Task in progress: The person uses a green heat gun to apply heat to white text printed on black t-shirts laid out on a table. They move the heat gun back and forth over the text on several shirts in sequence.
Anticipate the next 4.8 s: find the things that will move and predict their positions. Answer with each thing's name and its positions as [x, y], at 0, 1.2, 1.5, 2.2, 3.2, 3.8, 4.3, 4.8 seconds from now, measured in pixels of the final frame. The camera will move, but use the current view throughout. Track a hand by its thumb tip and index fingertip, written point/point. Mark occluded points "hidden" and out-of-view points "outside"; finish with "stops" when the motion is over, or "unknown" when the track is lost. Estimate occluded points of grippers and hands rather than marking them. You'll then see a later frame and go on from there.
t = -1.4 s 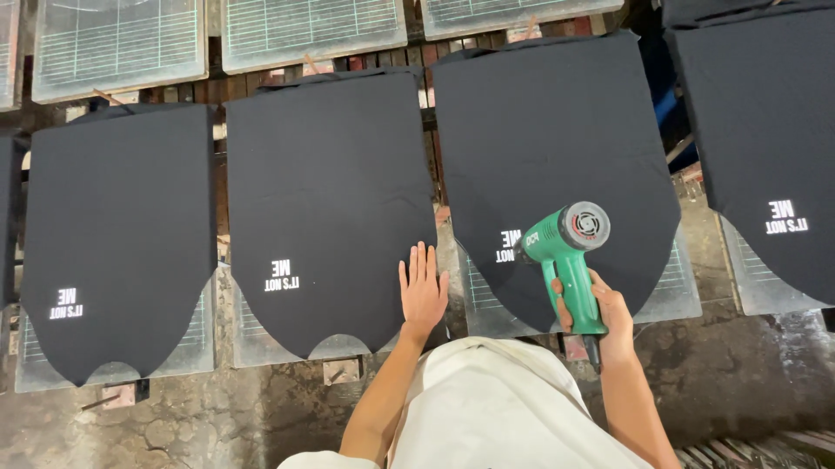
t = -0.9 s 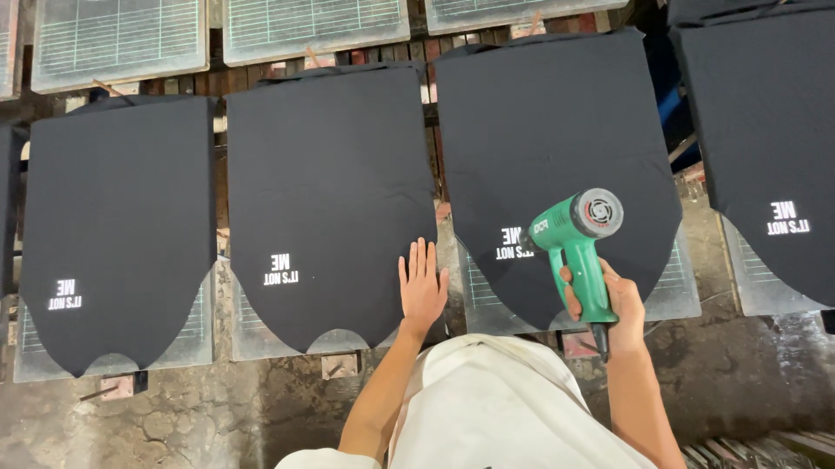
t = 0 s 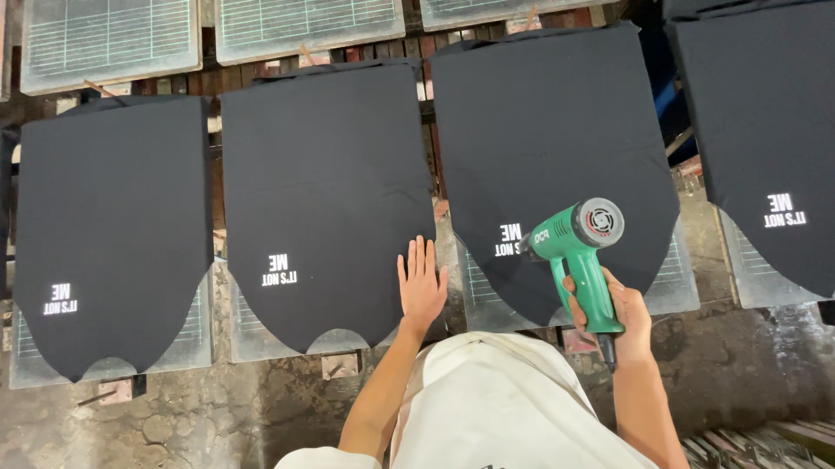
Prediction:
right hand: [617, 286]/[576, 265] [605, 290]/[565, 267] [593, 293]/[551, 272] [584, 278]/[548, 258] [596, 283]/[556, 263] [599, 268]/[560, 249] [598, 259]/[558, 240] [592, 250]/[554, 233]

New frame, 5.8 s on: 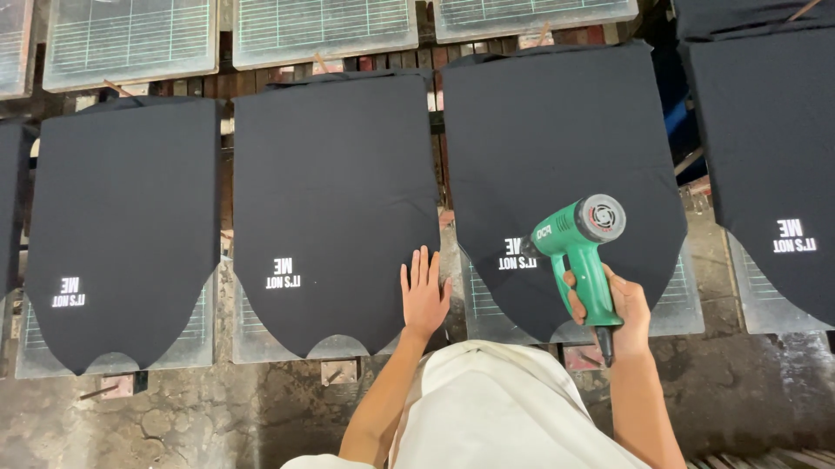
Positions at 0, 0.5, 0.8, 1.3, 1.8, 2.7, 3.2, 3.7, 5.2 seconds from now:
right hand: [618, 279]/[578, 261] [623, 268]/[584, 252] [610, 268]/[570, 251] [608, 270]/[572, 253] [620, 282]/[579, 263] [616, 270]/[574, 253] [613, 288]/[566, 271] [616, 298]/[571, 279] [634, 292]/[594, 274]

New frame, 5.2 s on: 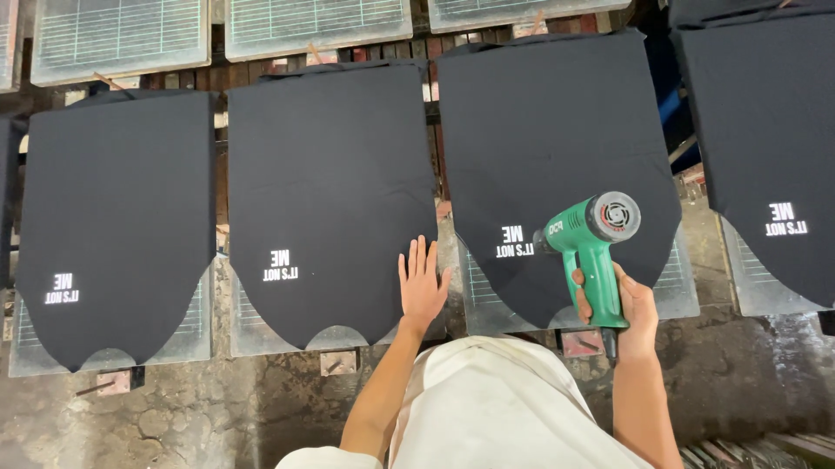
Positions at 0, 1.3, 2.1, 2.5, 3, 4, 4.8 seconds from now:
right hand: [631, 279]/[591, 262] [617, 286]/[574, 270] [628, 272]/[585, 258] [620, 261]/[578, 247] [602, 253]/[572, 239] [626, 290]/[585, 272] [610, 291]/[576, 287]

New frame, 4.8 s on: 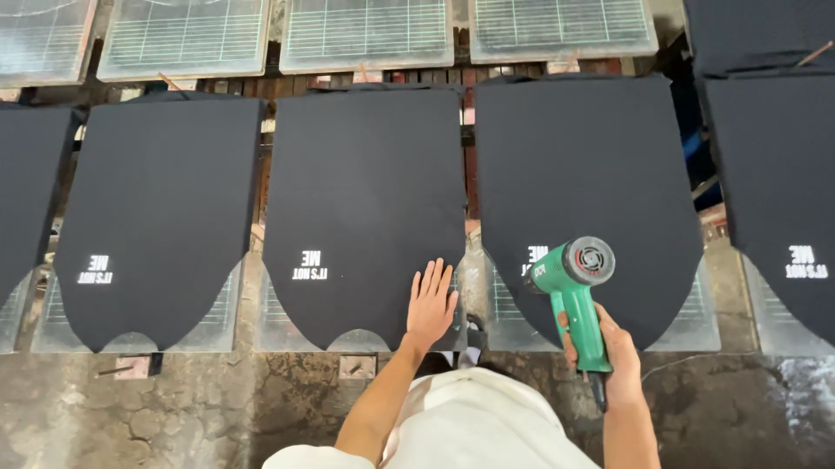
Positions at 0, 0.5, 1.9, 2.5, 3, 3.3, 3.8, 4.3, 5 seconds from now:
left hand: [456, 292]/[450, 266] [474, 294]/[467, 268] [444, 290]/[429, 266] [451, 296]/[434, 270] [457, 287]/[446, 262] stops
right hand: [602, 320]/[569, 314] [631, 338]/[592, 320] [588, 319]/[560, 295] [601, 322]/[564, 307] [617, 302]/[582, 296] [624, 311]/[585, 292] [623, 314]/[586, 296] [621, 303]/[582, 284] [620, 310]/[579, 296]

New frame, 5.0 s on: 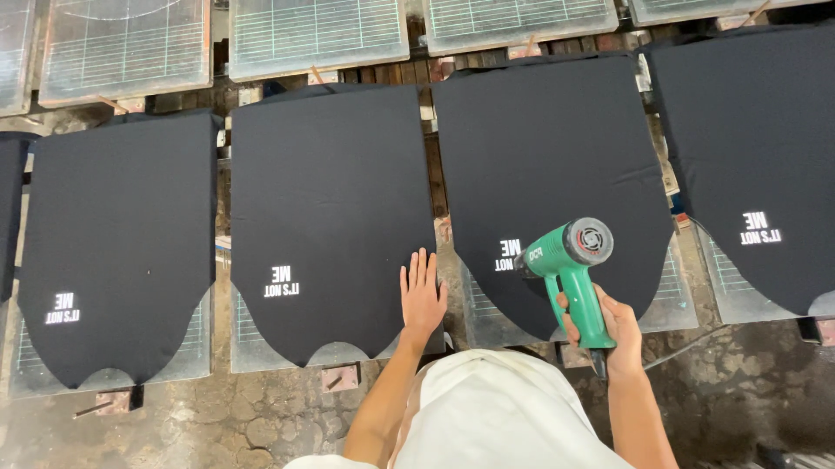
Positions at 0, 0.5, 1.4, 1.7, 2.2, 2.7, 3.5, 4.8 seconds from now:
right hand: [612, 295]/[570, 283] [617, 288]/[576, 271] [615, 301]/[570, 284] [604, 298]/[557, 282] [582, 296]/[539, 283] [594, 290]/[550, 274] [596, 289]/[551, 275] [609, 287]/[569, 274]

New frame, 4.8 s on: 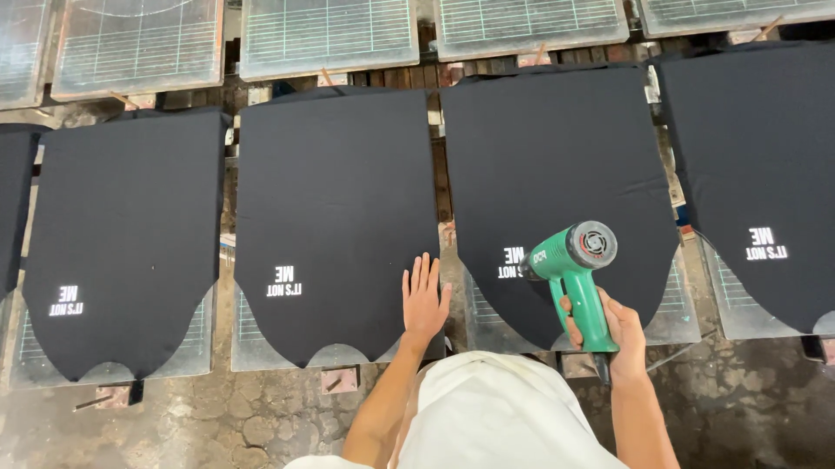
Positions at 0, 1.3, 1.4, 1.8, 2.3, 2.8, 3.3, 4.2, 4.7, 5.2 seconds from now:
right hand: [616, 300]/[575, 285] [594, 275]/[559, 261] [592, 275]/[558, 261] [605, 275]/[570, 263] [615, 288]/[573, 275] [617, 292]/[571, 280] [616, 281]/[577, 269] [612, 275]/[572, 261] [612, 287]/[566, 274] [599, 273]/[558, 260]

